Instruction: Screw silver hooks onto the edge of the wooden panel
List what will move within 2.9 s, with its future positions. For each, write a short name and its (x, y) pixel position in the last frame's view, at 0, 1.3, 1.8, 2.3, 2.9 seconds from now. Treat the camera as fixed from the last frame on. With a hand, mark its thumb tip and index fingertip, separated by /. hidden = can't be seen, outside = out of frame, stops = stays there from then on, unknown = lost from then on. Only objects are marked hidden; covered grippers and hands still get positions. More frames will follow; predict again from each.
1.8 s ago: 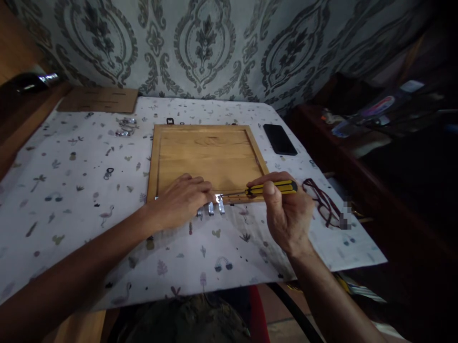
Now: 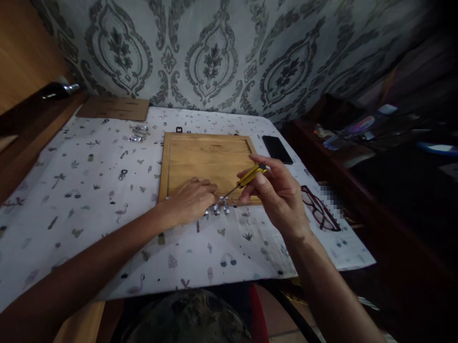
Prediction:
right hand: (255, 175)/(250, 159) (255, 172)/(254, 169) (254, 175)/(250, 170) (251, 175)/(247, 169) (243, 180)/(254, 180)

